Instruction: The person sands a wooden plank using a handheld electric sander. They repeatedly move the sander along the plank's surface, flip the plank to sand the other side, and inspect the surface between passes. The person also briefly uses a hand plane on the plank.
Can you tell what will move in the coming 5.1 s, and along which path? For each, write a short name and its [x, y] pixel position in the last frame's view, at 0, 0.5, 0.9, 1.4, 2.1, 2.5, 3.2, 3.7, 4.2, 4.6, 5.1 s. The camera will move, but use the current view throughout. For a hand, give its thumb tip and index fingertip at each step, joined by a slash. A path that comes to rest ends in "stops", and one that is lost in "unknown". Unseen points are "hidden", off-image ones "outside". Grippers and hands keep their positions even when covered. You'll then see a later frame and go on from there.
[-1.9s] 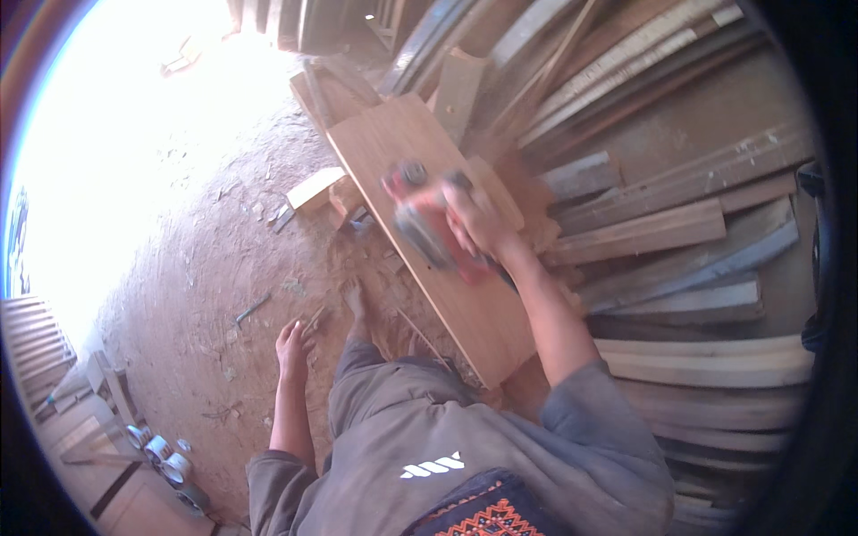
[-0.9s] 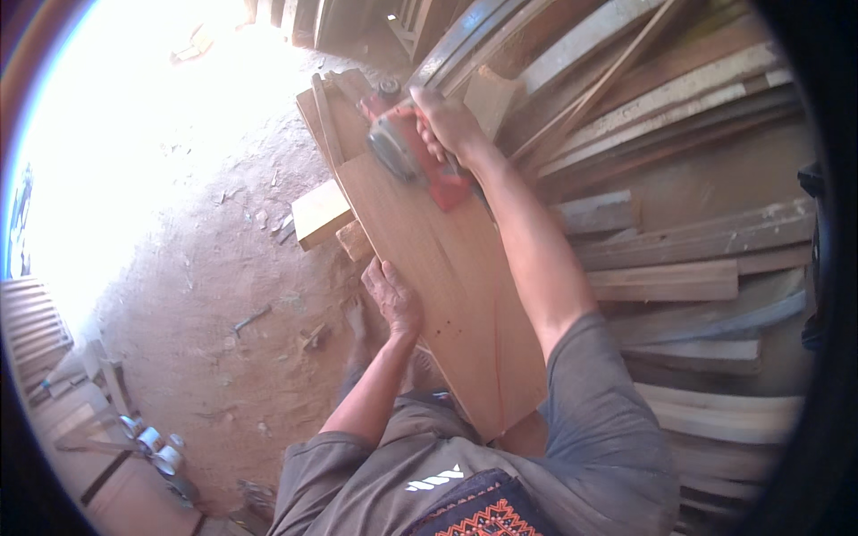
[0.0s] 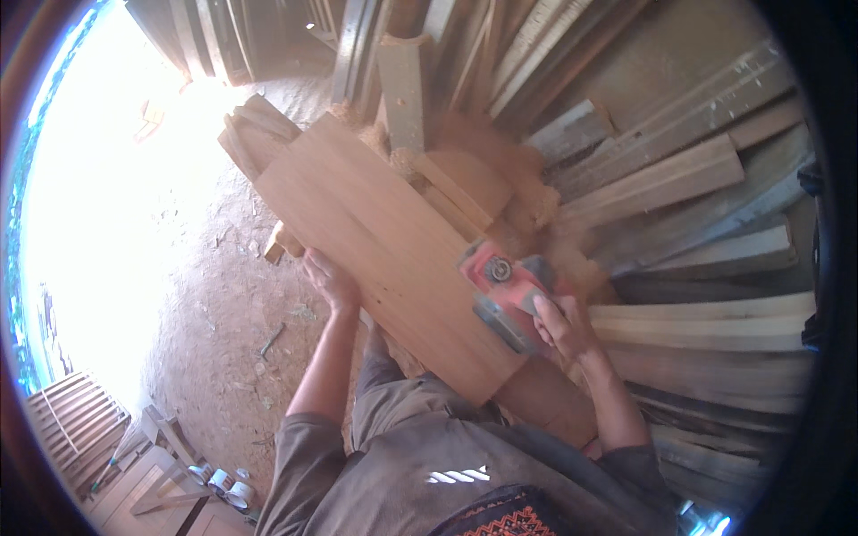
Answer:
red electric hand planer: [513, 297] [284, 104] [499, 337] [329, 263] [422, 348] [531, 394] [165, 243] [546, 367] [363, 281] [199, 218] [539, 393]
wide wooden plank: [389, 255] [367, 239] [392, 244] [385, 239] [409, 229] stops
left hand: [313, 250]/[314, 247] [326, 255]/[326, 250] [325, 243]/[327, 237] [344, 257]/[334, 239] [325, 365]/[324, 363] [369, 415]/[372, 415] [323, 395]/[327, 389] [346, 388]/[349, 386] [327, 382]/[332, 378] [307, 390]/[311, 386] [371, 349]/[359, 334]
right hand: [539, 296]/[542, 324] [299, 79]/[302, 105] [529, 337]/[526, 356] [398, 218]/[413, 253] [469, 344]/[469, 337] [562, 401]/[565, 416] [227, 130]/[245, 155] [579, 361]/[582, 384] [429, 243]/[446, 277] [266, 137]/[273, 164] [564, 384]/[564, 402]

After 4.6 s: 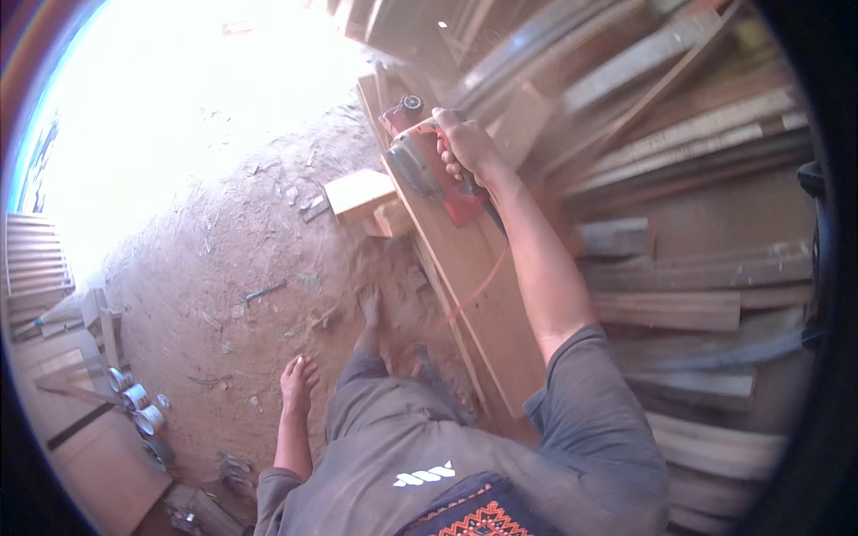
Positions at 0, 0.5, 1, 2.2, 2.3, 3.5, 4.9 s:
red electric hand planer: [429, 158] [549, 434] [543, 479] [566, 488] [567, 489] [548, 529] [548, 475]
wide wooden plank: [476, 268] [476, 268] [487, 265] [464, 289] [461, 292] [560, 290] [477, 293]
left hand: [301, 359]/[302, 356] [405, 348]/[397, 330] [489, 396]/[509, 369] [446, 379]/[438, 377] [442, 380]/[437, 378] [558, 472]/[587, 415] [466, 374]/[431, 342]
right hand: [443, 115]/[426, 141] [564, 434]/[553, 450] [546, 478]/[539, 472] [567, 456]/[565, 454] [559, 451]/[557, 448] [672, 372]/[666, 354] [557, 471]/[560, 466]

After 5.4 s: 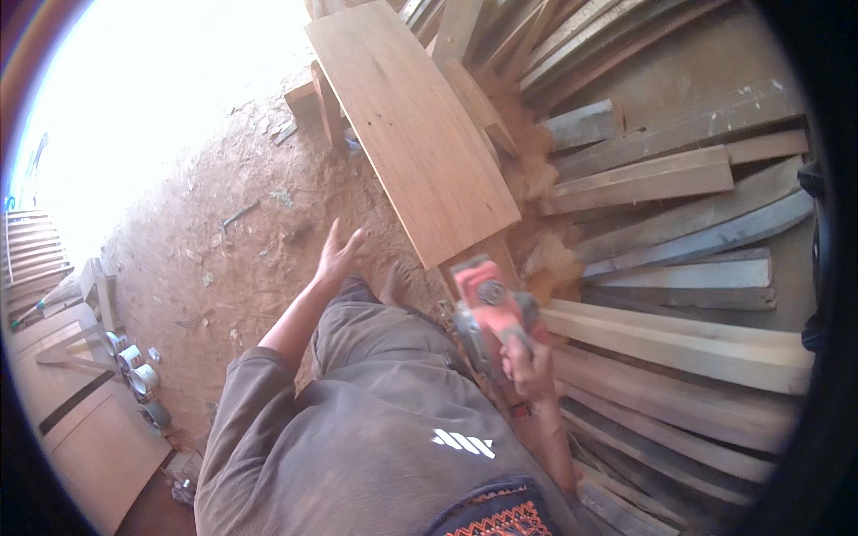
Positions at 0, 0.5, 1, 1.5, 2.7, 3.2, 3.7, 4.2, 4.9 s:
red electric hand planer: [495, 319] [338, 101] [402, 214] [471, 249] [292, 111] [402, 240] [396, 215] [343, 122] [407, 139]
wide wooden plank: [413, 127] [413, 127] [413, 127] [413, 127] [413, 127] [413, 127] [413, 127] [413, 127] [398, 113]
left hand: [359, 235]/[333, 220] [287, 263]/[272, 256] [265, 329]/[265, 332] [248, 339]/[248, 341] [267, 255]/[265, 252] [271, 338]/[275, 337] [247, 278]/[248, 278] [291, 293]/[295, 292] [328, 110]/[320, 107]
right hand: [515, 337]/[506, 356] [394, 82]/[400, 119] [443, 214]/[438, 236] [507, 251]/[503, 281] [381, 83]/[387, 119] [454, 241]/[457, 271] [446, 214]/[442, 239] [405, 140]/[412, 176] [456, 160]/[461, 199]

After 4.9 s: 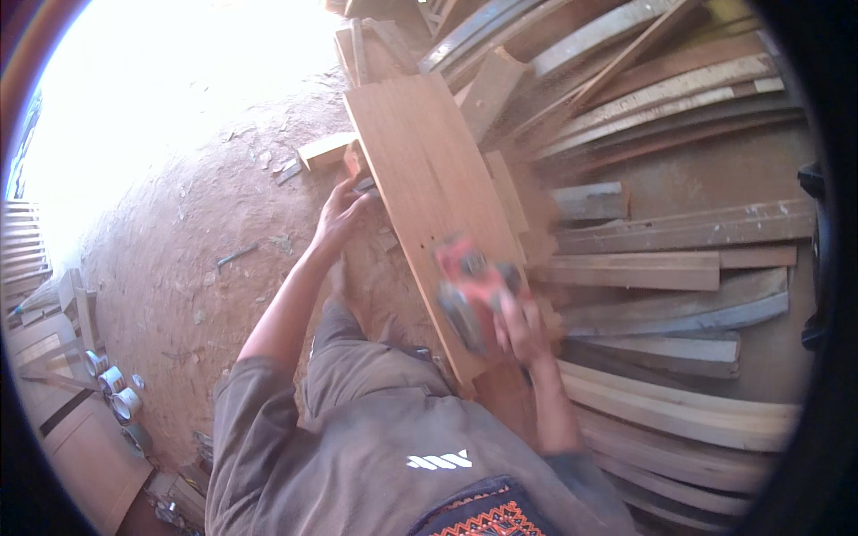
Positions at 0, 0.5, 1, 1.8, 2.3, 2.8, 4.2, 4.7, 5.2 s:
red electric hand planer: [476, 292] [480, 282] [391, 84] [384, 96] [490, 390] [435, 264] [467, 233] [507, 300] [411, 65]
wide wooden plank: [436, 208] [434, 201] [434, 210] [438, 216] [438, 216] [438, 216] [430, 205] [442, 202] [441, 190]
left hand: [364, 197]/[349, 183] [386, 201]/[363, 174] [391, 216]/[370, 179] [280, 278]/[270, 269] [302, 383]/[297, 382] [297, 332]/[294, 327] [374, 156]/[353, 149] [381, 161]/[354, 152] [388, 170]/[361, 158]
right hand: [506, 298]/[501, 327] [507, 283]/[501, 314] [404, 43]/[387, 72] [397, 51]/[386, 80] [513, 399]/[510, 415] [466, 252]/[466, 287] [499, 222]/[490, 247] [534, 311]/[527, 337] [428, 28]/[409, 54]

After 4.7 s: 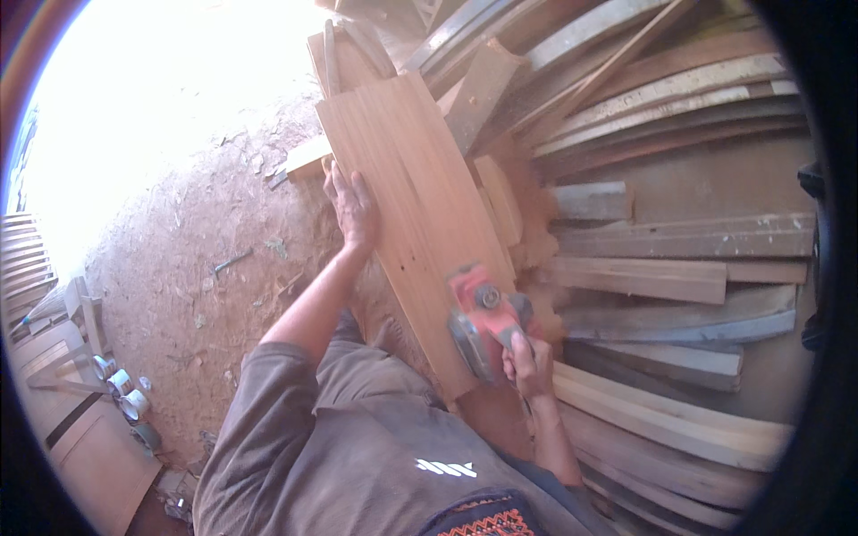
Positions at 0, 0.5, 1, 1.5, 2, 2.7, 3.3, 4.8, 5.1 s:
red electric hand planer: [491, 322] [361, 45] [514, 307] [402, 57] [505, 412] [436, 380] [433, 412] [535, 479] [520, 476]
wide wooden plank: [418, 221] [423, 215] [416, 209] [417, 220] [435, 225] [435, 225] [435, 225] [435, 225] [435, 235]
left hand: [358, 174]/[332, 164] [365, 184]/[339, 171] [363, 187]/[335, 172] [364, 181]/[335, 167] [318, 227]/[293, 213] [275, 333]/[262, 325] [300, 352]/[294, 348] [456, 379]/[425, 318] [454, 365]/[409, 320]
right hand: [518, 335]/[510, 360] [399, 28]/[381, 58] [539, 333]/[530, 360] [417, 39]/[400, 66] [518, 413]/[510, 427] [456, 230]/[449, 264] [498, 375]/[494, 396] [516, 452]/[511, 440] [524, 456]/[512, 464]

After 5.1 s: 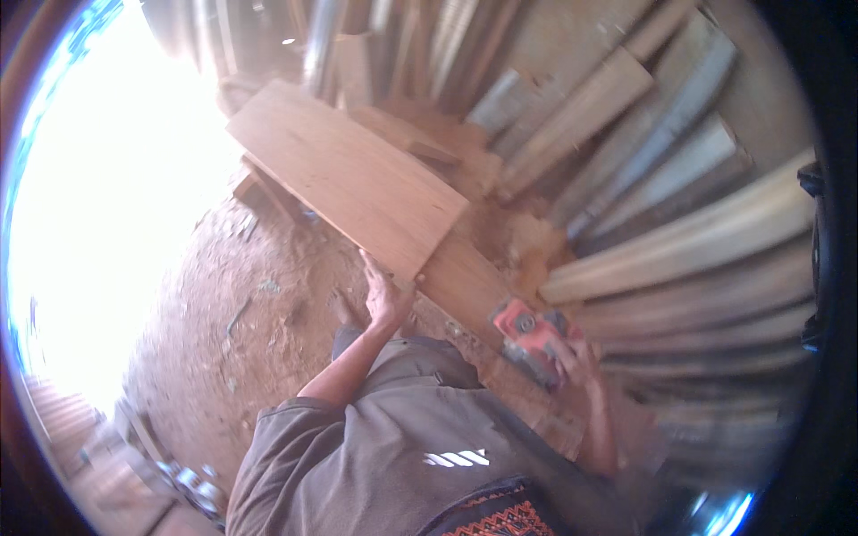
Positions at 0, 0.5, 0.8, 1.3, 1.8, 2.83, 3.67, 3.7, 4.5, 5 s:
red electric hand planer: [536, 340] [506, 352] [506, 352] [506, 352] [506, 352] [535, 338] [321, 256] [293, 247] [346, 240] [146, 126]
wide wooden plank: [346, 178] [339, 180] [345, 155] [316, 93] [318, 88] [339, 178] [334, 162] stops
left hand: [421, 278]/[357, 253] [384, 262]/[388, 265] [361, 246]/[378, 232] [327, 176]/[323, 124] [313, 175]/[319, 128] [381, 256]/[339, 244] [302, 399]/[296, 411] [301, 392]/[295, 403] [347, 295]/[342, 283] [367, 234]/[363, 242]
right hand: [552, 336]/[550, 357] [508, 265]/[513, 268] [472, 180]/[462, 173] [417, 61]/[422, 60] [412, 58]/[415, 62] [556, 324]/[559, 320] [365, 215]/[384, 242] [342, 196]/[363, 224] [390, 228]/[404, 255] [213, 90]/[225, 107]

